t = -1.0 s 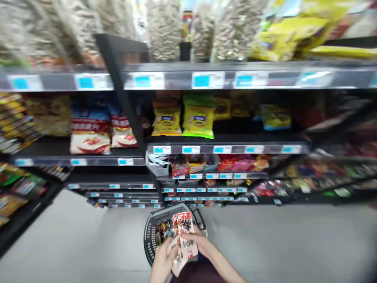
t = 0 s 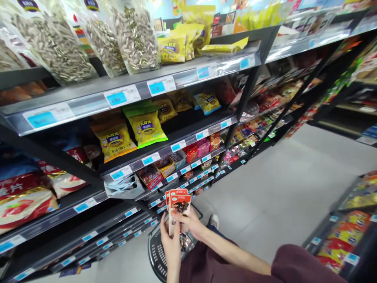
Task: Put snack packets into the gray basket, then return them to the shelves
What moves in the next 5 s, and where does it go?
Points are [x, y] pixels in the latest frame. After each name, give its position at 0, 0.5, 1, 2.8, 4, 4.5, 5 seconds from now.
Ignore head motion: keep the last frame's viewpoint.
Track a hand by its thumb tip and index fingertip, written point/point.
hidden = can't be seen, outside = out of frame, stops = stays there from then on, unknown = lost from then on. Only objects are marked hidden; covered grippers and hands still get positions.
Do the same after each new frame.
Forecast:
red and white snack packets: [178, 207] [180, 219] [177, 231] [185, 272] outside outside outside
left hand: [175, 222]/[166, 214] [172, 228]/[168, 221] [168, 229]/[164, 225] unknown
right hand: [174, 217]/[173, 207] [187, 222]/[185, 206] [185, 242]/[179, 222] [191, 259]/[189, 247] [205, 262]/[206, 252] [206, 251]/[206, 244] [199, 275]/[199, 263]

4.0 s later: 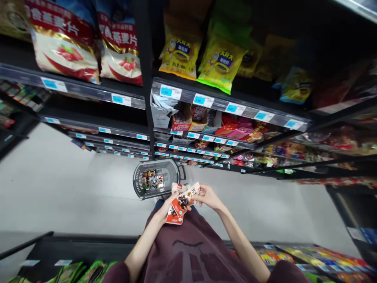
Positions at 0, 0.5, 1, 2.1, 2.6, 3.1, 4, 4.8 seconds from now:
red and white snack packets: [178, 204] [172, 201] [178, 203] [203, 188] [210, 185] [193, 197] [217, 189] [196, 162]
left hand: [179, 192]/[187, 198] [170, 189]/[182, 191] [175, 189]/[188, 196] unknown
right hand: [191, 197]/[192, 192] [202, 191]/[199, 188] [183, 200]/[186, 195] [206, 187]/[210, 190] [201, 186]/[202, 179] unknown

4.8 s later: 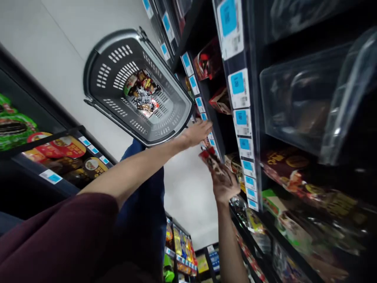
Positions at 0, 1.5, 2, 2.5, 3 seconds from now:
red and white snack packets: [214, 165] [223, 110] [219, 107] [220, 111] [220, 111]
left hand: [202, 138]/[213, 128] [210, 122]/[219, 114] [209, 124]/[216, 117] unknown

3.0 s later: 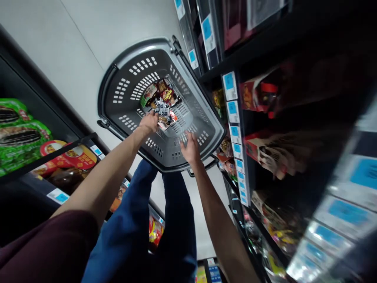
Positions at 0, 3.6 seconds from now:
left hand: [158, 127]/[157, 117] [159, 130]/[160, 126]
right hand: [182, 140]/[184, 131] [170, 134]/[173, 134]

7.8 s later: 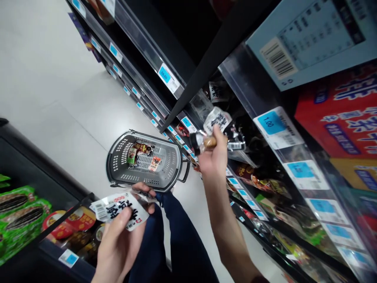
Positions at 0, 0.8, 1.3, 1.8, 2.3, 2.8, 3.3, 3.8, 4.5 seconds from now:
black snack packet: [213, 141] [170, 179] [178, 176] [182, 175] [228, 141] [223, 135] [176, 176] [198, 185] [205, 179]
white braised egg packet: [217, 121] [214, 97] [214, 97] [214, 97] [214, 97] [214, 97] hidden hidden hidden
white braised egg packet: [143, 197] [152, 173] [159, 170] [171, 165] [239, 118] hidden hidden hidden hidden
white braised egg packet: [121, 209] [130, 181] [123, 184] [132, 190] [147, 187] [145, 181] [146, 170] [190, 150] [219, 91]
left hand: [129, 206]/[131, 187] [133, 175]/[138, 168] [131, 179]/[137, 166] [133, 190]/[135, 175] [151, 189]/[149, 180] [156, 183]/[145, 172] [148, 180]/[149, 173] [190, 162]/[198, 163] [229, 113]/[230, 116]
right hand: [218, 121]/[211, 122] [153, 182]/[157, 174] [165, 172]/[168, 170] [175, 168]/[178, 170] [235, 127]/[239, 135] [233, 118]/[235, 120] [166, 166]/[165, 168] [197, 168]/[187, 174] [210, 175]/[207, 171]

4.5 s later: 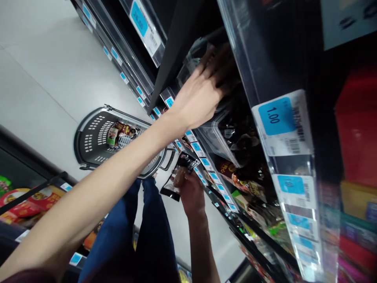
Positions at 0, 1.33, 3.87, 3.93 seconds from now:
black snack packet: [179, 176] [165, 164] hidden hidden
white braised egg packet: [207, 57] [196, 67] hidden hidden
left hand: [218, 97]/[220, 103] [136, 168]/[164, 170] [142, 196]/[147, 192] [138, 195]/[143, 192]
right hand: [185, 173]/[184, 166] [173, 181]/[168, 178] unknown

